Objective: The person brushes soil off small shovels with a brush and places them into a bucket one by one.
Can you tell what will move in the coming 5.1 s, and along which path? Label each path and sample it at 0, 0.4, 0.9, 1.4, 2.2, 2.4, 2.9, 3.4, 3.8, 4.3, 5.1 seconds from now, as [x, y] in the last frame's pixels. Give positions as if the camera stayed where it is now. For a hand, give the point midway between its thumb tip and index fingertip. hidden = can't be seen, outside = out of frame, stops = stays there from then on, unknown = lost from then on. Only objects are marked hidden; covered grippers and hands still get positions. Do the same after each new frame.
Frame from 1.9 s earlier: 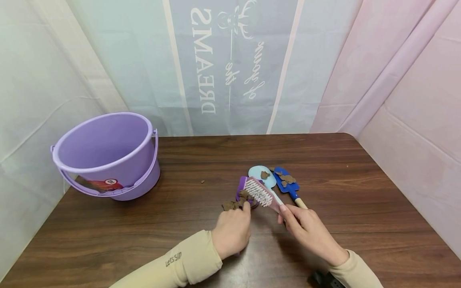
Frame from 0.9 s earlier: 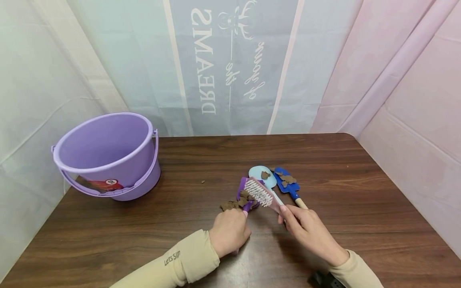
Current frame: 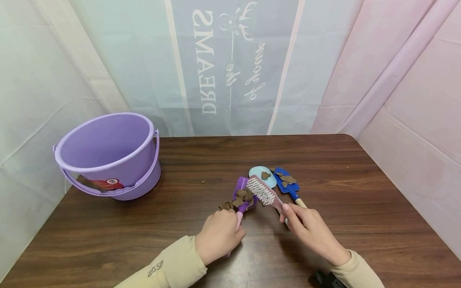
purple shovel with pink handle: [242, 206] [238, 205] [234, 207] [236, 209] [237, 210] [236, 213] stops
pink scrub brush: [269, 196] [268, 196] [266, 195] [266, 195] [258, 203] [255, 206] [256, 207] [262, 198] [269, 192] [268, 191] [257, 205]
left hand: [238, 233] [233, 233] [226, 235] [226, 236] [227, 238] [228, 238] [229, 240] stops
right hand: [288, 217] [288, 216] [288, 214] [288, 215] [281, 219] [278, 223] [276, 223] [281, 216] [287, 211] [286, 212] [277, 221]

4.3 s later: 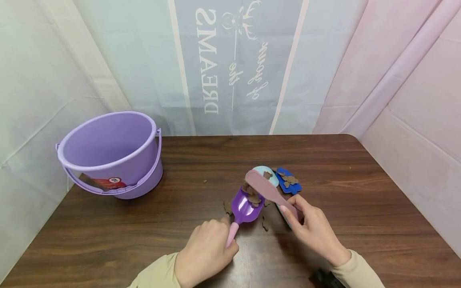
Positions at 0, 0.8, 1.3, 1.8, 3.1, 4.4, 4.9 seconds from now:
pink scrub brush: [270, 191] [259, 206] [271, 191] [262, 203] [256, 212] [264, 200] [255, 215]
right hand: [288, 213] [279, 221] [288, 210] [283, 219] [276, 227] [284, 218] [275, 231]

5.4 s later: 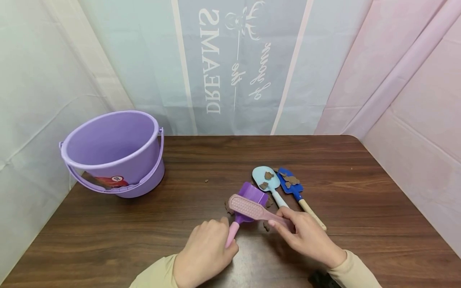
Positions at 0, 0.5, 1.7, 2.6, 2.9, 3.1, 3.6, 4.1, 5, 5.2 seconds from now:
purple shovel with pink handle: [240, 218] [243, 216] [240, 212] [243, 210] [242, 210] [241, 210] [243, 209] [246, 213] [228, 199] [216, 188]
pink scrub brush: [258, 212] [267, 198] [266, 220] [274, 201] [275, 194] [274, 195] [263, 216] [278, 194] stops
left hand: [230, 243] [230, 246] [227, 242] [230, 242] [228, 241] [228, 241] [230, 240] [233, 244] [212, 231] [201, 221]
right hand: [278, 228] [287, 216] [277, 229] [286, 216] [289, 212] [288, 212] [278, 227] [291, 212] [295, 212] [295, 214]

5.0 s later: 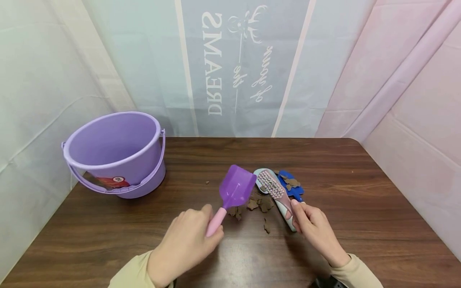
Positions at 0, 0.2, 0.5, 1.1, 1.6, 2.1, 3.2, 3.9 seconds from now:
purple shovel with pink handle: [230, 199] [217, 188] [203, 177] [165, 157] [144, 146] [126, 141] [118, 146] hidden
left hand: [214, 231] [202, 221] [190, 210] [154, 187] [134, 175] [117, 165] [106, 156] unknown

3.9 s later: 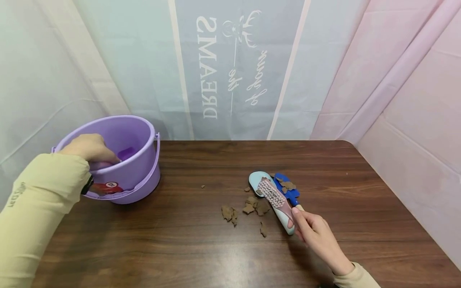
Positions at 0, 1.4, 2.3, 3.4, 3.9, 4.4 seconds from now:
pink scrub brush: [278, 200] [278, 201] [281, 198] [285, 199] stops

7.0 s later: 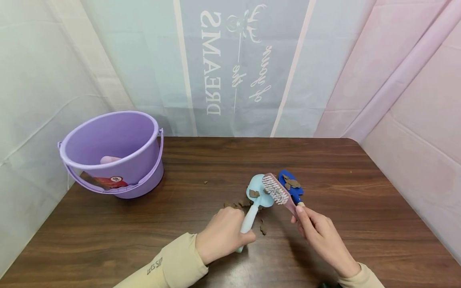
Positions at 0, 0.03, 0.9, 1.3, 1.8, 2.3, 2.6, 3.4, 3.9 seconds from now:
pink scrub brush: [282, 196] [282, 196] [264, 211] [264, 209] [271, 199] [277, 192] [276, 193] [261, 211] [269, 201]
light blue shovel: [256, 201] [257, 201] [250, 200] [246, 209] [246, 210] [247, 214] [246, 212] [247, 215] [249, 218]
left hand: [248, 237] [248, 238] [236, 248] [234, 250] [232, 253] [231, 257] [231, 253] [232, 255] [233, 260]
right hand: [301, 218] [301, 218] [288, 227] [285, 226] [290, 217] [296, 212] [294, 214] [282, 229] [288, 220]

